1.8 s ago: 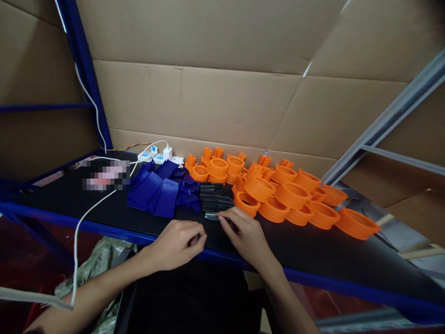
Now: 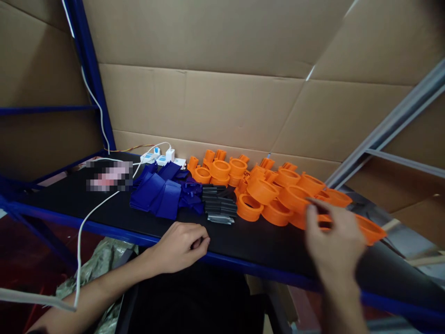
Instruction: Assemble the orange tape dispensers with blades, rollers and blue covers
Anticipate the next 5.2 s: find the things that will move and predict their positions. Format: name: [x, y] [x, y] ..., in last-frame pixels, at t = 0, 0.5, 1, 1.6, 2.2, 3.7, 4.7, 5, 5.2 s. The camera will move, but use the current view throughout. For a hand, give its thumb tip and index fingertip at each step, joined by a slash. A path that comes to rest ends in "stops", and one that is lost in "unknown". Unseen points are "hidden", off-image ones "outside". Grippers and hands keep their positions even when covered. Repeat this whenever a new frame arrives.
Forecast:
orange tape dispenser body: [368, 230] [362, 231] [313, 238] [188, 256] [188, 259] [186, 258] [193, 257] stops
serrated metal blade: hidden hidden hidden [215, 219] [223, 216] [201, 208] [199, 205] stops
left hand: [206, 240]/[204, 247] [205, 240]/[204, 248] [206, 238]/[213, 218] [194, 213]/[199, 210] [201, 221]/[204, 219] [197, 216]/[199, 212] [200, 218]/[199, 210] [199, 217]/[199, 206] [200, 218]/[199, 206]
right hand: [307, 211]/[306, 204] [363, 234]/[365, 232] unknown

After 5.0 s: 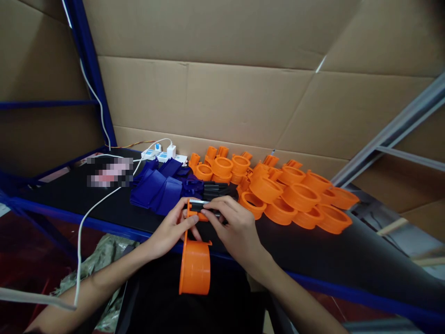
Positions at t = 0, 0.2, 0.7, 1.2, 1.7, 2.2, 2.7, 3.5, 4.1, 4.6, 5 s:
orange tape dispenser body: [195, 255] [197, 256] [197, 257] [185, 254] [175, 255] [183, 248] [175, 255] [177, 255] [180, 257] [201, 260] [188, 251]
serrated metal blade: [199, 201] [199, 202] [198, 202] [192, 199] [186, 199] [182, 195] [186, 199] [187, 199] [188, 203] [193, 203] [179, 195]
black roller: [200, 208] [199, 209] [199, 209] [192, 206] [190, 206] [187, 202] [189, 206] [186, 206] [187, 209] [195, 210] [182, 204]
small blue side cap: hidden hidden hidden hidden hidden [201, 189] [202, 201] [198, 211] [198, 213] [209, 212] [181, 206]
left hand: [201, 215]/[201, 203] [201, 216]/[200, 203] [202, 217]/[200, 206] [193, 208]/[195, 204] [186, 201]/[191, 205] [184, 198]/[189, 199] [185, 200]/[196, 210] [192, 206]/[194, 207] [195, 215]/[192, 211] [184, 211]/[199, 202] [177, 210]/[184, 199]
right hand: [207, 210]/[205, 209] [208, 212]/[204, 211] [209, 213]/[206, 213] [212, 213]/[204, 212] [195, 188]/[187, 187] [200, 188]/[195, 180] [206, 208]/[196, 194] [200, 219]/[198, 204] [200, 223]/[199, 210] [209, 219]/[210, 218] [191, 271]/[197, 242]

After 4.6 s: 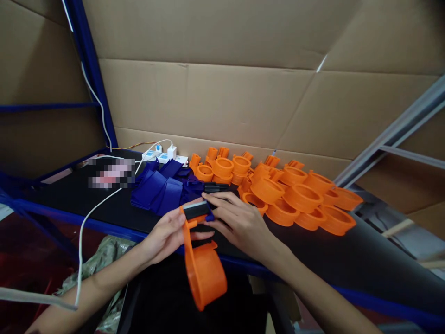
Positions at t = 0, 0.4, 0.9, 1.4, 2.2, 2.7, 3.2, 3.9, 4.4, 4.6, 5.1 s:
orange tape dispenser body: [202, 262] [189, 253] [165, 252] [156, 236] [179, 229] [188, 231] [193, 246] [187, 260] [195, 251] [198, 254] [182, 249]
serrated metal blade: [194, 204] [179, 196] [158, 185] [150, 183] hidden hidden hidden hidden hidden hidden [162, 235]
black roller: [195, 212] [183, 206] hidden hidden hidden hidden hidden hidden hidden hidden hidden
small blue side cap: [209, 213] [182, 208] [140, 199] [134, 197] [158, 196] [164, 201] [179, 220] [166, 207] [170, 213] [173, 218] [169, 266]
curved blue cover: hidden hidden hidden hidden [201, 198] [202, 209] [214, 224] [200, 217] [203, 222] [200, 221] [204, 262]
left hand: [185, 213]/[199, 204] [178, 211]/[184, 200] [138, 200]/[176, 193] [133, 195]/[164, 191] [163, 197]/[180, 196] [172, 202]/[177, 194] [185, 221]/[191, 204] [173, 209]/[196, 207] [178, 214]/[185, 197] [180, 218]/[183, 197] [182, 269]/[184, 220]
right hand: [210, 221]/[210, 219] [192, 273]/[197, 244] [195, 223]/[192, 250] [177, 208]/[183, 212] [220, 204]/[216, 197] [226, 217]/[219, 209] [213, 204]/[214, 208] [197, 230]/[194, 207] [201, 228]/[194, 196] [195, 226]/[189, 198] [203, 243]/[194, 219]

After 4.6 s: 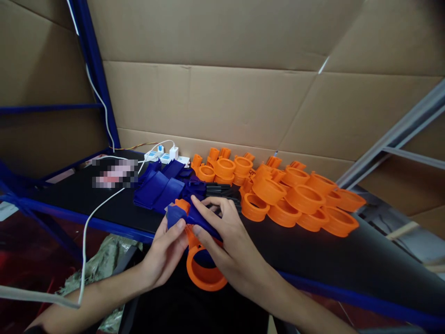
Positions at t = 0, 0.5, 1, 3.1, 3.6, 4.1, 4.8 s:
orange tape dispenser body: [200, 253] [184, 249] [186, 267] [376, 230] stops
orange tape dispenser body: [339, 222] [339, 222] [339, 222] [339, 222] [353, 219] hidden [191, 249]
serrated metal blade: hidden [166, 234] [169, 258] hidden hidden hidden hidden
small blue side cap: [176, 217] [172, 264] [174, 296] hidden hidden hidden hidden
curved blue cover: [204, 220] [209, 258] [212, 275] [357, 208] stops
left hand: [183, 217]/[186, 197] [186, 267]/[187, 220] [191, 313]/[200, 238] [211, 235]/[223, 246] [211, 236]/[222, 247] [211, 236]/[222, 247] [187, 207]/[200, 202]
right hand: [198, 225]/[191, 198] [205, 242]/[197, 218] [209, 254]/[218, 248] [368, 214]/[387, 217] unknown

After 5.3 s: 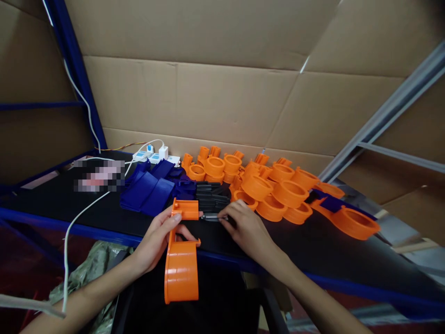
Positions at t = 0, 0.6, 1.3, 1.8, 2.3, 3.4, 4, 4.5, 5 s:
orange tape dispenser body: [181, 258] [185, 267] [182, 263] [183, 260] [190, 258] [192, 264] [177, 264] [175, 267] [173, 267]
serrated metal blade: [212, 217] [203, 210] [190, 205] [188, 204] [185, 202] [189, 208] [185, 208] [178, 207] [176, 206]
black roller: hidden hidden hidden [211, 201] [218, 203] [194, 214] [184, 213] [180, 213] [179, 213]
left hand: [182, 212]/[194, 210] [192, 221]/[200, 219] [186, 214]/[190, 210] [185, 213]/[190, 209] [184, 212]/[187, 207] [190, 218]/[191, 209] [187, 216]/[189, 208] [180, 211]/[183, 212] [179, 209]/[183, 215]
right hand: [223, 217]/[221, 219] [210, 212]/[208, 212] [208, 200]/[203, 196] [216, 204]/[209, 198] [219, 208]/[214, 200] [205, 218]/[199, 211] [201, 226]/[191, 220] [200, 199]/[190, 188] [190, 197]/[177, 195]

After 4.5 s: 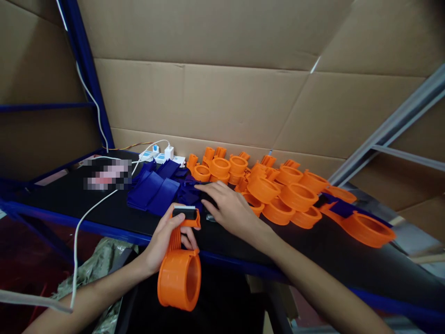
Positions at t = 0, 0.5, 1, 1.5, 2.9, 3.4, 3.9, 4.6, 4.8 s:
orange tape dispenser body: [179, 266] [178, 266] [183, 257] [187, 255] [181, 260] [182, 266] [198, 272] [191, 238] [180, 248]
serrated metal blade: [185, 207] [183, 206] [179, 201] [178, 201] [183, 203] [183, 207] [192, 206] [175, 195] [170, 192]
small blue side cap: hidden hidden [201, 202] [194, 207] [196, 211] [195, 218] [207, 216] [169, 212] [158, 211]
left hand: [185, 211]/[188, 212] [185, 209]/[189, 215] [179, 205]/[185, 208] [183, 206]/[185, 204] [185, 207]/[186, 208] [193, 218]/[191, 212] [182, 213]/[195, 198] [159, 192]/[181, 187] [155, 195]/[184, 191]
right hand: [205, 199]/[195, 188] [195, 197]/[182, 195] [201, 208]/[193, 195] [191, 203]/[192, 189] [198, 218]/[195, 202] [200, 226]/[195, 207] [210, 223]/[203, 207] [201, 230]/[197, 221] [197, 227]/[192, 232]

